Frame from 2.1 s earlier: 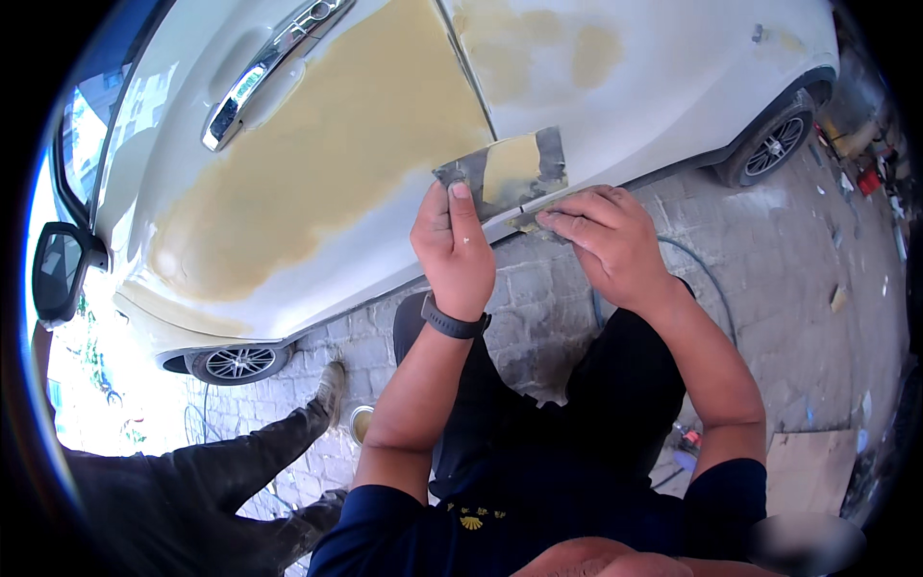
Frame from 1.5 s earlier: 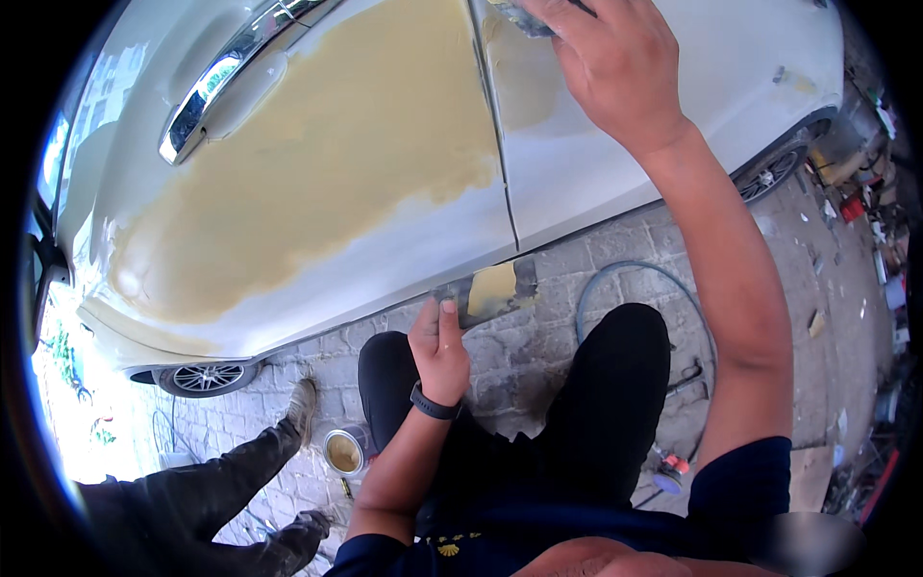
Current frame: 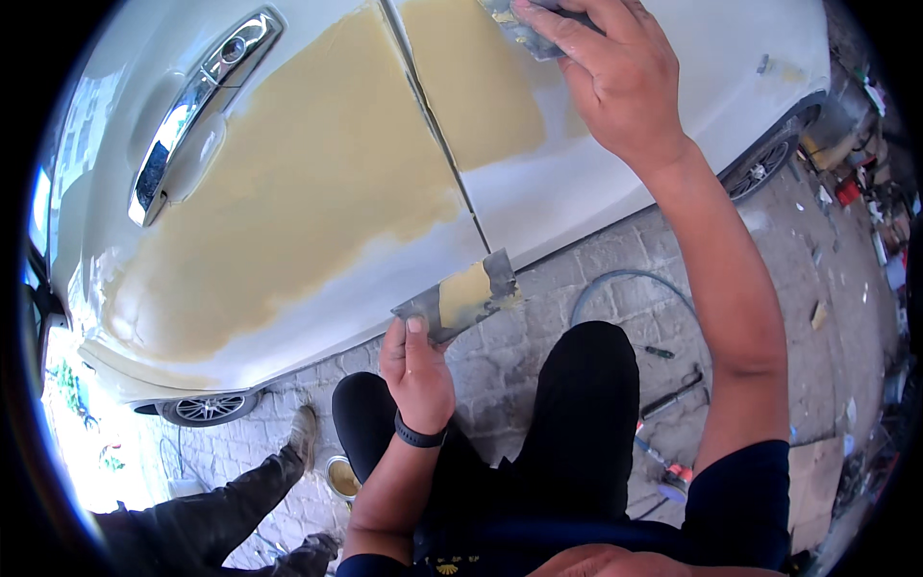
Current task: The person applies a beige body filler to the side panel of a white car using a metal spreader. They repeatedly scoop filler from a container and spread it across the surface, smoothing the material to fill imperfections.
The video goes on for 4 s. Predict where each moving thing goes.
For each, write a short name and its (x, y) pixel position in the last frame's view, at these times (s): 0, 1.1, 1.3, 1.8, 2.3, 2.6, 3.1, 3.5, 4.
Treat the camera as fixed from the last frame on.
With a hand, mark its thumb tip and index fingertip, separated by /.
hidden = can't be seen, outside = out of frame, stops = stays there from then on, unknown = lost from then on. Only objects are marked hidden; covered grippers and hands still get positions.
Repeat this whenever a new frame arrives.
narrow metal putty plate: (459, 297) (541, 238) (542, 216) (508, 290) (507, 273) (517, 261) (548, 246) (559, 249) (524, 292)
small metal spreader: (534, 23) (602, 206) (563, 251) (614, 27) (608, 119) (604, 172) (648, 247) (611, 249) (647, 22)
left hand: (411, 323)/(427, 314) (508, 269)/(509, 265) (502, 254)/(503, 275) (476, 317)/(473, 347) (469, 302)/(467, 336) (478, 280)/(479, 311) (499, 251)/(505, 275) (552, 275)/(549, 282) (489, 308)/(482, 330)
right hand: (561, 39)/(530, 9) (607, 227)/(593, 201) (599, 256)/(581, 230) (634, 31)/(614, 2) (607, 137)/(591, 120) (607, 189)/(593, 174) (661, 251)/(645, 231) (628, 233)/(613, 215) (667, 26)/outside

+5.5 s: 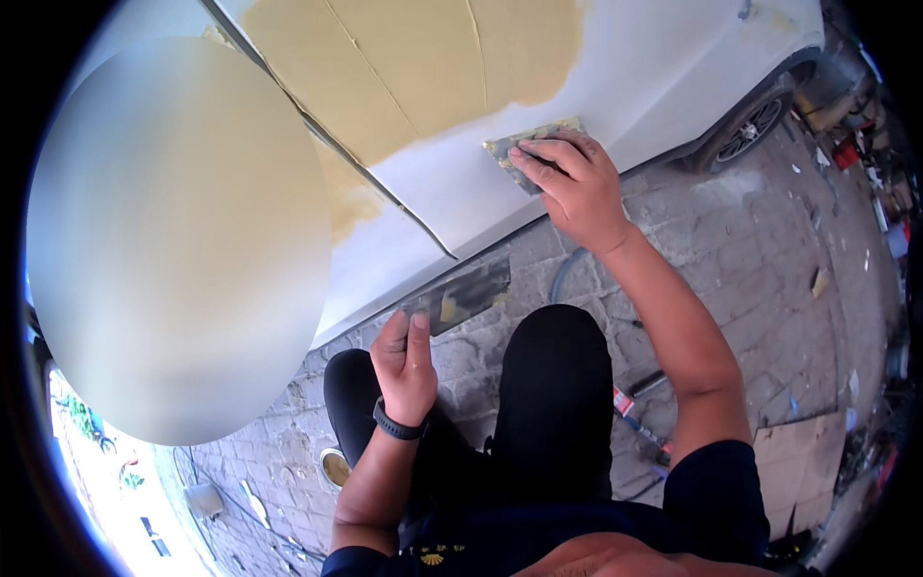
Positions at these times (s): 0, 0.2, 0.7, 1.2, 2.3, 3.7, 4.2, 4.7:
narrow metal putty plate: (459, 297) (448, 298) (431, 305) (400, 322) (395, 335) (405, 352) (411, 357) (393, 312)
small metal spreader: (535, 151) (542, 6) (523, 63) (493, 182) (467, 191) (366, 27) (387, 111) outside
left hand: (420, 317)/(420, 339) (413, 318)/(415, 340) (395, 326)/(395, 353) (366, 339)/(367, 368) (359, 351)/(364, 378) (349, 350)/(372, 343) (359, 359)/(376, 351) (336, 327)/(358, 318)
right hand: (547, 161)/(521, 143) (594, 46)/(544, 2) (546, 94)/(495, 59) (520, 192)/(500, 160) (491, 194)/(465, 172) (361, 1)/outside (392, 102)/(412, 83) outside

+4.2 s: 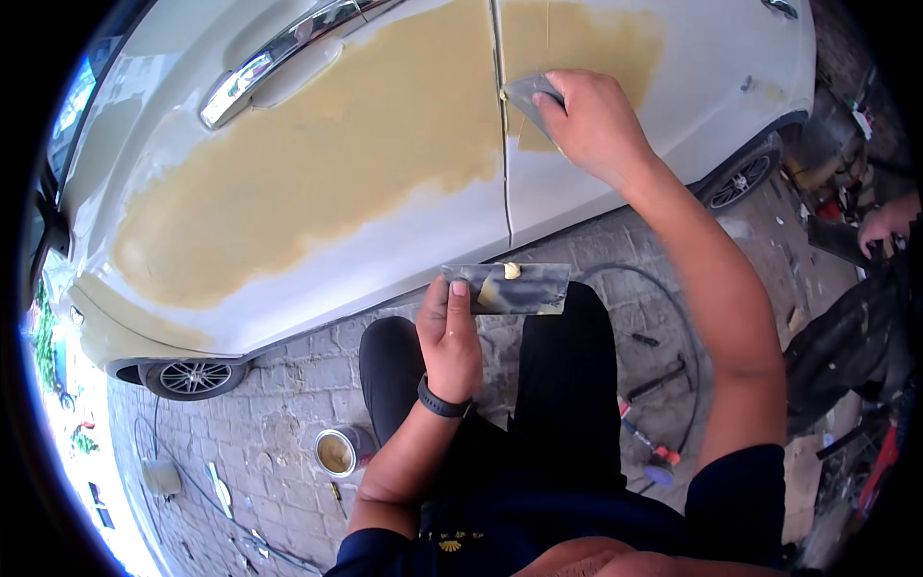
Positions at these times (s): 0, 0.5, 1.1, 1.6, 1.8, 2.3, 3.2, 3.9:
narrow metal putty plate: (506, 288) (511, 241) (539, 200) (537, 247) (541, 244) (559, 232) (635, 242) (732, 322)
small metal spreader: (532, 104) (571, 16) (594, 162) (546, 4) (521, 11) (636, 35) (680, 276) (726, 339)
left hand: (458, 286)/(473, 282) (458, 246)/(476, 244) (528, 212)/(528, 219) (508, 260)/(508, 270) (509, 258)/(510, 270) (528, 241)/(520, 264) (597, 209)/(605, 218) (713, 345)/(714, 308)
right hand: (543, 99)/(551, 93) (600, 37)/(582, 18) (605, 134)/(595, 115) (565, 14)/(532, 5) (565, 16)/(534, 8) (653, 43)/(629, 32) (696, 261)/(680, 246) (750, 329)/(745, 318)

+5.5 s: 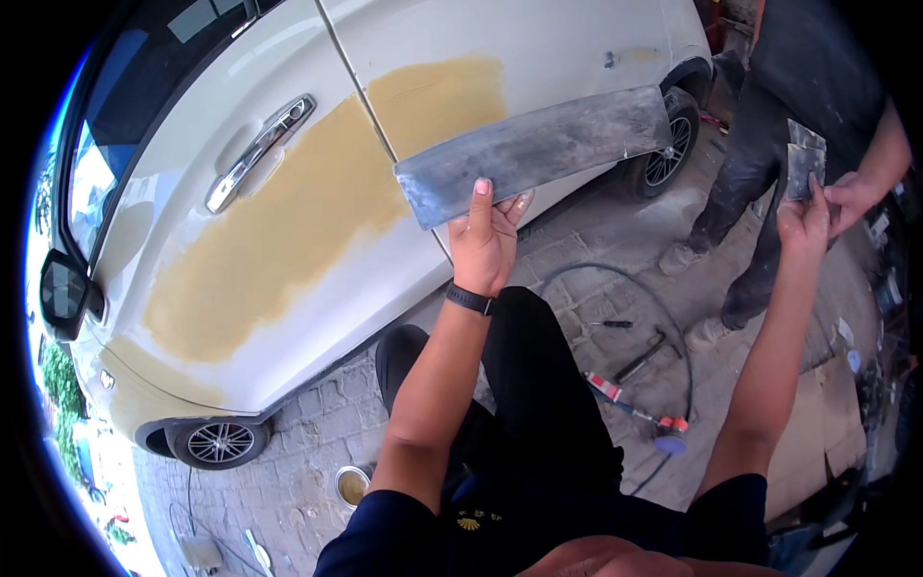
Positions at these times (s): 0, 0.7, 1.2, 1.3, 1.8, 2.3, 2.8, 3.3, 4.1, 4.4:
long flexible metal blade: (537, 149) (517, 139) (464, 62) (460, 63) (455, 63) (451, 73) (459, 97) (472, 139) (491, 189) (501, 205)
left hand: (488, 179)/(498, 168) (488, 146)/(507, 153) (422, 71)/(448, 76) (415, 74)/(441, 77) (412, 100)/(430, 67) (421, 93)/(431, 65) (417, 124)/(441, 92) (433, 164)/(454, 131) (455, 212)/(469, 179) (466, 231)/(477, 202)
right hand: (812, 179)/(816, 175) (612, 176)/(613, 139) (496, 59)/(456, 46) (488, 59)/(446, 48) (489, 62)/(445, 52) (484, 59)/(460, 50) (505, 84)/(463, 73) (509, 119)/(476, 112) (511, 170)/(490, 164) (517, 189)/(495, 184)

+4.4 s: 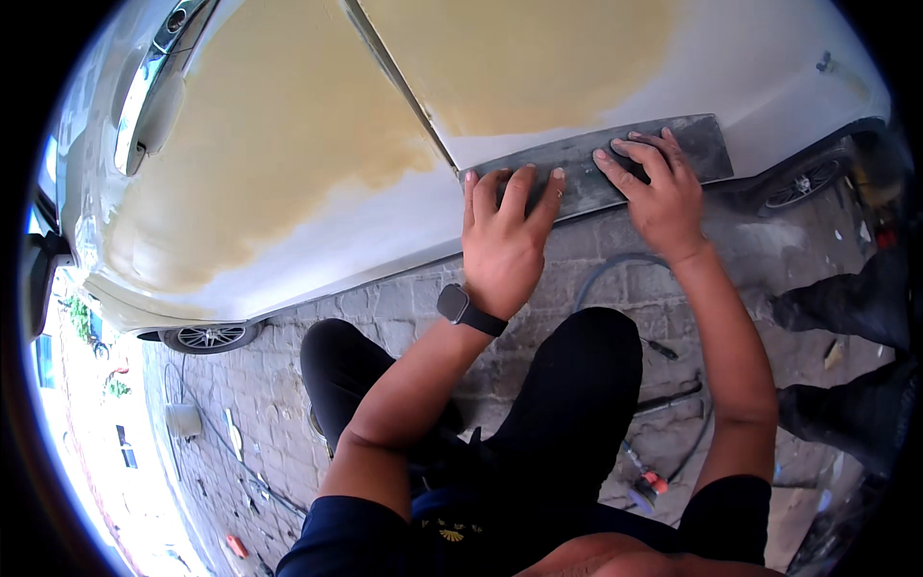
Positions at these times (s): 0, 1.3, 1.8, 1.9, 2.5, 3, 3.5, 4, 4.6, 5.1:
long flexible metal blade: (594, 170) outside (575, 96) (579, 110) (615, 109) outside outside (574, 79) (595, 156) outside
left hand: (526, 217)/(559, 178) (459, 40)/outside (497, 151)/(551, 107) (504, 164)/(553, 122) (514, 168)/(580, 120) outside outside (482, 133)/(537, 91) (515, 205)/(552, 173) (521, 22)/outside
right hand: (630, 174)/(600, 155) (670, 25)/outside (620, 105)/(588, 79) (617, 119)/(588, 95) (657, 123)/(623, 90) outside outside (622, 85)/(577, 57) (611, 167)/(585, 146) (718, 29)/outside

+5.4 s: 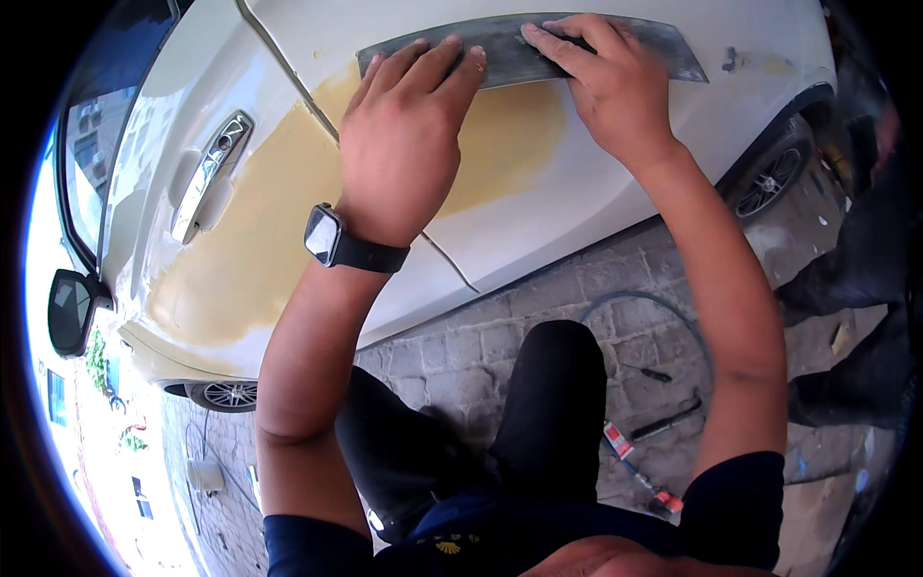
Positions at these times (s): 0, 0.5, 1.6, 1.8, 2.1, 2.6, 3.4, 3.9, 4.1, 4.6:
long flexible metal blade: (531, 50) (538, 145) (469, 56) (468, 61) (467, 84) (499, 166) (551, 257) (600, 196) (552, 199) (522, 113)
left hand: (437, 99)/(475, 59) (469, 188)/(500, 161) (382, 118)/(413, 67) (389, 119)/(420, 67) (391, 148)/(424, 93) (439, 217)/(465, 173) (484, 314)/(491, 297) outside (470, 567)/(455, 552) (441, 452)/(417, 458)
right hand: (583, 64)/(524, 32) (562, 149)/(539, 133) (538, 56)/(471, 39) (541, 62)/(459, 49) (532, 82)/(449, 68) (534, 162)/(494, 153) (585, 257)/(555, 246) (591, 198)/(590, 179) (522, 154)/(543, 132) (468, 86)/(515, 51)

